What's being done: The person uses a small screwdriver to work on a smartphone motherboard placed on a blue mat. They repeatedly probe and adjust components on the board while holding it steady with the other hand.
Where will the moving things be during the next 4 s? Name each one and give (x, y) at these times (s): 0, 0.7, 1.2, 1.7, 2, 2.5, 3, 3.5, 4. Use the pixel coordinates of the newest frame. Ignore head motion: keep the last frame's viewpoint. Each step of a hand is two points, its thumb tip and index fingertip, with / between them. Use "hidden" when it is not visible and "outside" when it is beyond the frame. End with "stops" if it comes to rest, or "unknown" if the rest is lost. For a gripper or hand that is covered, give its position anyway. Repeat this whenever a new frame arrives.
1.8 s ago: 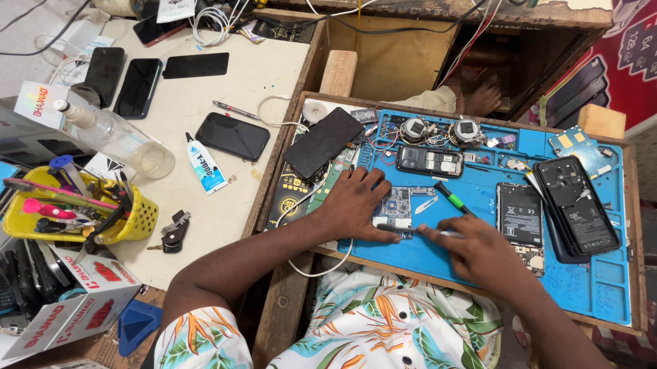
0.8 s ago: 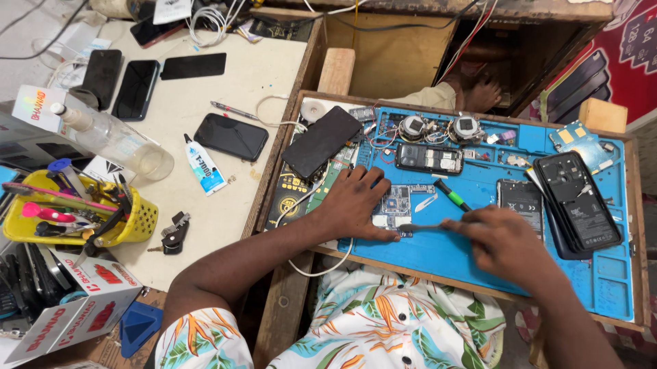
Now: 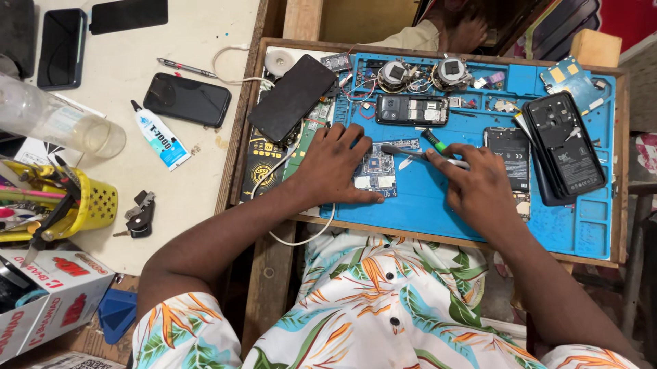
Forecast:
small dark cleaning brush: (419, 155) (441, 154) (427, 155) (403, 172) (397, 180) (401, 175) (401, 163) (389, 185) (389, 177)
right hand: (454, 181)/(428, 156) (477, 175)/(454, 150) (459, 180)/(435, 155) (440, 195)/(413, 168) (440, 204)/(408, 178) (438, 197)/(407, 171) (429, 196)/(402, 163) (415, 209)/(384, 176) (417, 203)/(386, 175)

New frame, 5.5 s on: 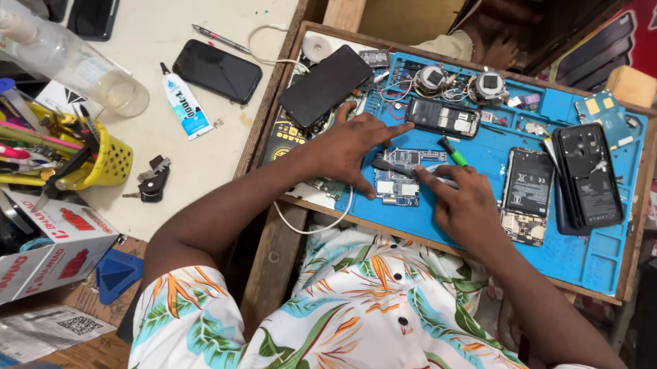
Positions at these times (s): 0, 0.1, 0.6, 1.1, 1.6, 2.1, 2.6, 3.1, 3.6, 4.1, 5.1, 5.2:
small dark cleaning brush: (409, 173) (414, 166) (415, 164) (409, 173) (408, 176) (410, 173) (413, 174) (421, 181) (426, 186) (420, 191) (425, 202) (426, 195)
left hand: (370, 206)/(409, 124) (369, 207)/(410, 128) (377, 210)/(411, 123) (384, 208)/(411, 122) stops
right hand: (442, 198)/(417, 171) (445, 194)/(423, 163) (443, 193)/(424, 161) (428, 211)/(417, 173) (430, 207)/(416, 176) (431, 204)/(418, 172) (436, 206)/(421, 172) (445, 209)/(425, 182) (452, 211)/(431, 184) (445, 213)/(426, 191) (444, 220)/(425, 198) (453, 217)/(433, 194)

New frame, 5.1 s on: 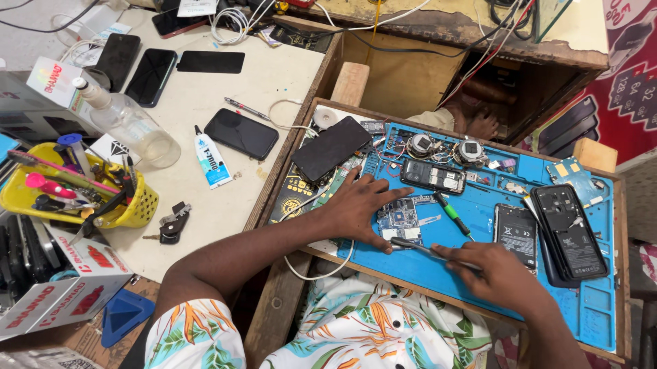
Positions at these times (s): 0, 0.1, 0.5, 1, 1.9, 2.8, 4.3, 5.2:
small dark cleaning brush: (426, 251) (426, 245) (424, 242) (429, 246) (444, 238) (430, 245) (433, 216) (426, 225)
left hand: (387, 256)/(409, 189) (387, 256)/(409, 190) (387, 255)/(409, 189) (385, 254)/(409, 191) (390, 257)/(410, 194) (389, 256)/(400, 198) (387, 257)/(396, 195) (387, 258)/(395, 196)
right hand: (444, 269)/(426, 248) (453, 266)/(433, 244) (463, 269)/(434, 242) (464, 270)/(439, 248) (467, 254)/(462, 243) (452, 258)/(442, 244) (455, 241)/(451, 221) (442, 250)/(437, 231)

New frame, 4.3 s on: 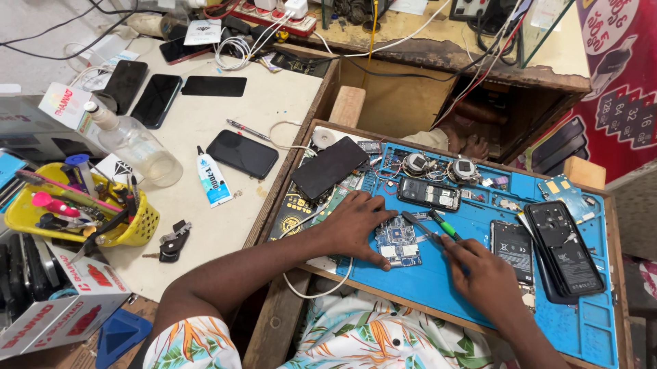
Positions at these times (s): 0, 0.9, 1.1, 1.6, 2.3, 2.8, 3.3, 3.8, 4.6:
small dark cleaning brush: (429, 233) (422, 241) (421, 241) (416, 252) (404, 263) (421, 259) (422, 247) (409, 248) (407, 250)
left hand: (385, 273)/(392, 212) (385, 274)/(392, 213) (386, 273)/(393, 210) (383, 275)/(402, 203) (384, 274)/(406, 205) stops
right hand: (450, 257)/(446, 237) (439, 266)/(433, 247) (442, 267)/(437, 247) (435, 275)/(426, 255) (428, 282)/(418, 263) (434, 273)/(435, 267) (446, 272)/(433, 250) (434, 275)/(424, 253) (430, 274)/(422, 253)

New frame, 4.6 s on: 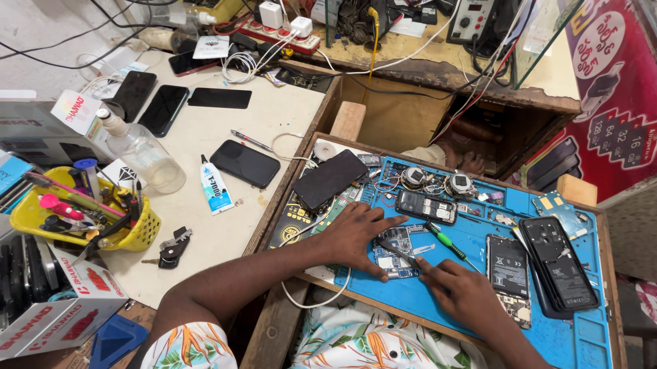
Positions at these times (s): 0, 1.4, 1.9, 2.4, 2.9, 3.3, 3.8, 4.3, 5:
small dark cleaning brush: (407, 258) (416, 253) (416, 245) (406, 252) (408, 267) (403, 256) (407, 258) stops
right hand: (429, 283)/(421, 262) (439, 278)/(424, 252) (438, 273)/(428, 248) (426, 278)/(415, 251) (429, 287)/(413, 264) (425, 278)/(414, 257) (427, 276)/(419, 257) (428, 276)/(429, 270) (430, 276)/(422, 259)

